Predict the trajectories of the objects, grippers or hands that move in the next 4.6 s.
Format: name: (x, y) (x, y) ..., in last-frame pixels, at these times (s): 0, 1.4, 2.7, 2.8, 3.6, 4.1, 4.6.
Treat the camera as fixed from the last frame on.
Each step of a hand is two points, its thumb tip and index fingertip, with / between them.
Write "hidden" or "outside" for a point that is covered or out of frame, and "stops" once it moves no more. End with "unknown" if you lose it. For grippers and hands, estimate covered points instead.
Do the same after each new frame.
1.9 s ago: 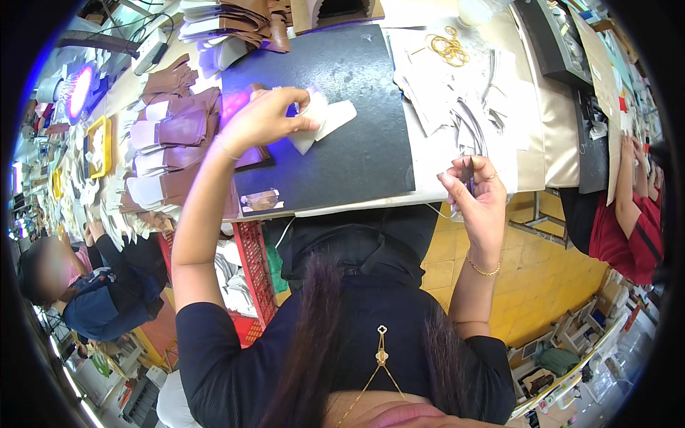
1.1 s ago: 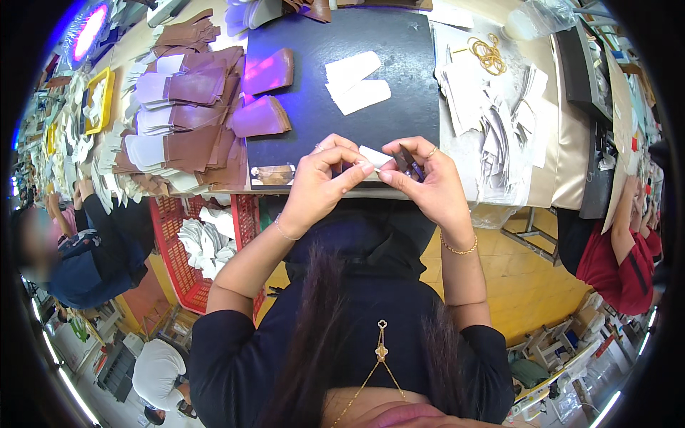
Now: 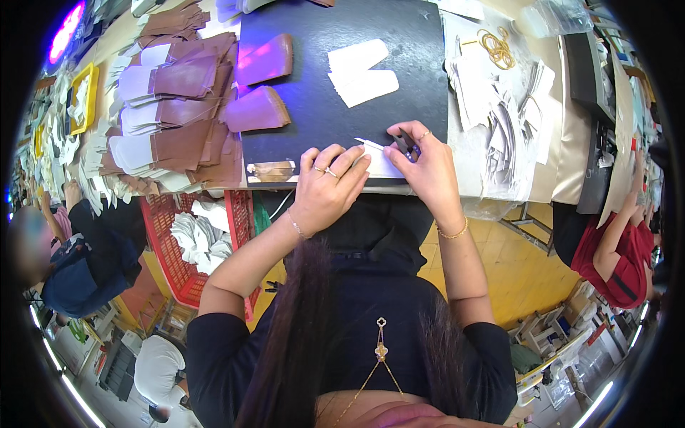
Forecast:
thread snips with blue handle: (406, 144) (424, 156) hidden hidden (440, 160) hidden hidden
white tapered leather piece: (381, 163) (387, 166) (398, 175) (398, 175) (406, 169) (401, 168) (393, 160)
thin white tape strip: (371, 143) (387, 152) hidden hidden (412, 143) hidden hidden
left hand: (360, 176)/(366, 160) (360, 181)/(378, 155) (380, 169)/(398, 160) (377, 164)/(399, 158) (384, 169)/(396, 151) (383, 168)/(394, 152) (377, 156)/(386, 131)
right hand: (388, 149)/(393, 132) (411, 159)/(421, 143) (434, 171)/(424, 152) (436, 171)/(425, 149) (419, 152)/(423, 149) (419, 178)/(414, 156) (414, 176)/(408, 147)

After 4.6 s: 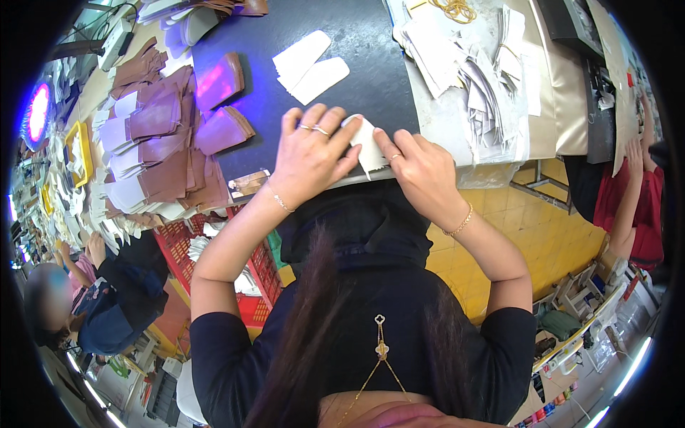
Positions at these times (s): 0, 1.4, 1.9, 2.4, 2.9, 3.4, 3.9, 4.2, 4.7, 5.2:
thread snips with blue handle: hidden (435, 151) (409, 157) (454, 150) (480, 130) (498, 135) (478, 156) (405, 142) (396, 137) (353, 100)
white tapered leather piece: (367, 146) (363, 151) (360, 166) (402, 151) (427, 44) hidden hidden hidden hidden hidden
white tapered leather piece: (301, 55) (301, 55) (301, 55) (301, 55) (301, 55) (322, 76) (336, 125) (345, 122) (338, 119) (340, 124)
thin white tape strip: hidden (392, 146) (390, 150) (429, 140) hidden hidden hidden hidden (342, 139) (318, 110)
left hand: (352, 146)/(353, 119) (355, 150)/(350, 136) (355, 166)/(345, 155) (400, 148)/(390, 137) (411, 42)/(390, 4) (306, 67)/(296, 60) (326, 146)/(320, 114) (366, 155)/(363, 135) (311, 136)/(301, 135) (330, 147)/(329, 127)
right hand: (393, 157)/(379, 129) (420, 164)/(427, 131) (402, 161)/(400, 135) (443, 145)/(443, 119) (460, 127)/(468, 107) (484, 114)/(501, 89) (453, 129)/(473, 76) (371, 157)/(371, 92) (369, 141)/(375, 140) (328, 109)/(342, 109)

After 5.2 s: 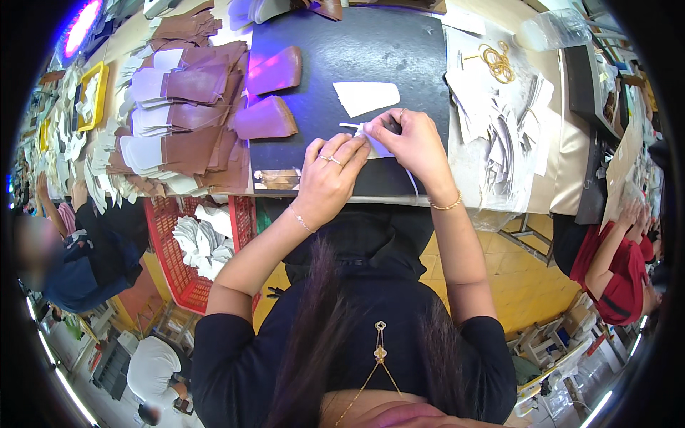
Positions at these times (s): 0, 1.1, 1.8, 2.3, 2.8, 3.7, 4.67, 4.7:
thread snips with blue handle: (393, 126) (438, 138) (428, 138) hidden hidden (438, 171) hidden hidden
white tapered leather piece: (377, 144) (385, 144) (388, 147) (402, 171) (403, 170) (409, 172) stops
thin white tape strip: (359, 126) (395, 134) (421, 191) (427, 190) (434, 197) (412, 152) (422, 206) (422, 206)
left hand: (360, 163)/(365, 145) (366, 156)/(368, 136) (369, 163)/(379, 140) (391, 167)/(401, 153) stops
right hand: (369, 128)/(379, 131) (416, 138)/(430, 142) (413, 139)/(425, 136) (424, 149)/(424, 143) (435, 166)/(428, 151) (426, 165)/(426, 161) (416, 205)/(426, 196) (418, 204)/(426, 195)

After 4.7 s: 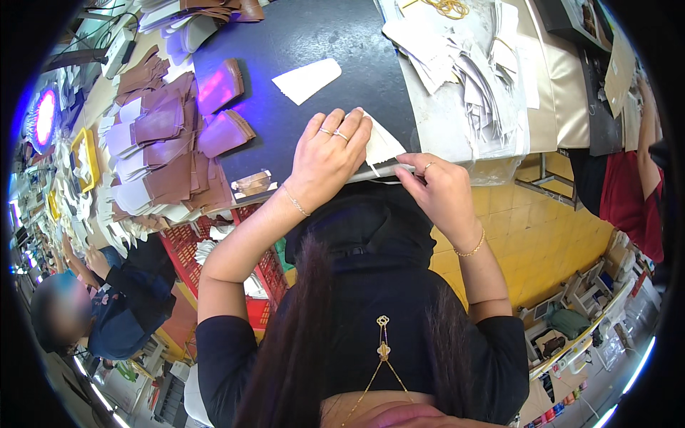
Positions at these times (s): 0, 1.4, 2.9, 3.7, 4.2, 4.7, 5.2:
thread snips with blue handle: hidden (468, 164) (479, 148) (411, 137) (499, 148) outside hidden
white tapered leather piece: (306, 80) (306, 80) (329, 115) (325, 123) stops
thin white tape strip: (404, 169) (412, 153) hidden (381, 123) (386, 181) (327, 116) (289, 96)
left hand: (358, 141)/(366, 118) (360, 135)/(359, 113) (347, 144)/(337, 115) (385, 160)/(385, 161) (327, 144)/(321, 125) (308, 209)/(317, 201) (270, 234)/(270, 233)
right hand: (398, 168)/(405, 156) (452, 158)/(463, 141) (455, 132)/(454, 105) (372, 137)/(367, 132) (502, 135)/(491, 129) outside unknown

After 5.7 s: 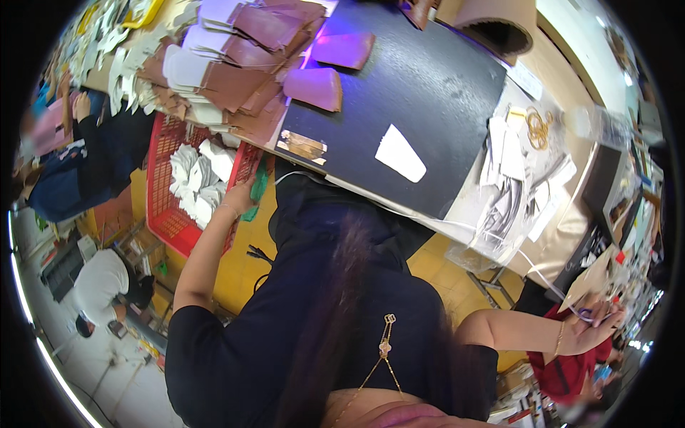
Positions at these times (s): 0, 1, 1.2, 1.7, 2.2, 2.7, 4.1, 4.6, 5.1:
thread snips with blue handle: (592, 316) (426, 129) (426, 127) (443, 166) (440, 169) hidden hidden hidden hidden
white tapered leather piece: (399, 153) (404, 156) (404, 156) (403, 156) (402, 157) (404, 177) (404, 176) (409, 173) (410, 172)
thin white tape strip: (460, 226) (427, 189) (427, 189) (409, 145) (428, 207) hidden hidden (420, 150) hidden
left hand: (259, 198)/(256, 191) (382, 157)/(390, 147) (382, 158)/(390, 147) (380, 156)/(387, 143) (378, 156)/(399, 135) (388, 179)/(402, 167) (387, 163)/(410, 160) (392, 166)/(405, 152) (392, 166)/(408, 152)
right hand: (621, 314)/(619, 307) (399, 131)/(412, 119) (399, 132)/(412, 120) (422, 158)/(433, 155) (422, 165)/(434, 164) (424, 157)/(443, 154) (436, 179)/(431, 156) (422, 163)/(429, 152) (419, 177)/(421, 159)

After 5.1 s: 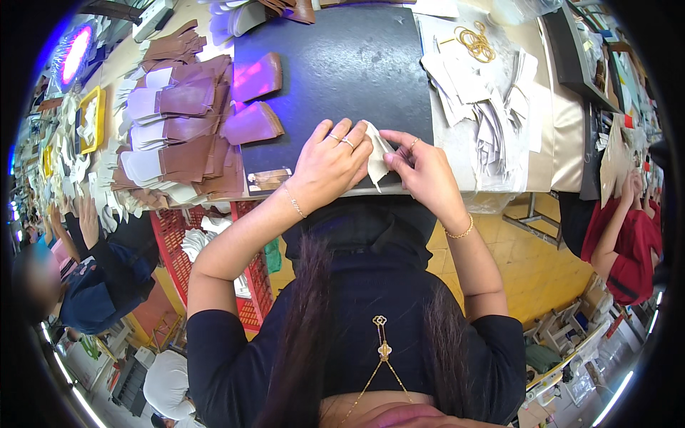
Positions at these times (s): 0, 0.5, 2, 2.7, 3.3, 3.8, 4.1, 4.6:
thread snips with blue handle: hidden hidden (464, 194) (413, 181) (471, 189) (482, 197) (490, 191) (487, 195)
white tapered leather piece: (378, 153) (377, 157) (375, 152) (370, 168) (424, 117) (419, 79) (426, 87) (450, 118)
thin white tape strip: hidden hidden (405, 187) (400, 165) hidden hidden hidden hidden
stack of white leather pieces: (453, 85) (453, 85) (453, 85) (453, 85) (453, 85) (429, 79) (433, 86) (463, 121)
left hand: (360, 156)/(366, 135) (361, 157)/(372, 125) (363, 150)/(362, 118) (354, 162)/(353, 147) (409, 111)/(407, 84) (422, 88)/(434, 57) (421, 95)/(430, 66) (443, 127)/(457, 100)
right hand: (389, 152)/(383, 135) (394, 159)/(385, 139) (449, 195)/(469, 165) (407, 185)/(411, 159) (458, 190)/(470, 167) (477, 202)/(486, 181) (484, 192)/(494, 171) (482, 202)/(486, 177)

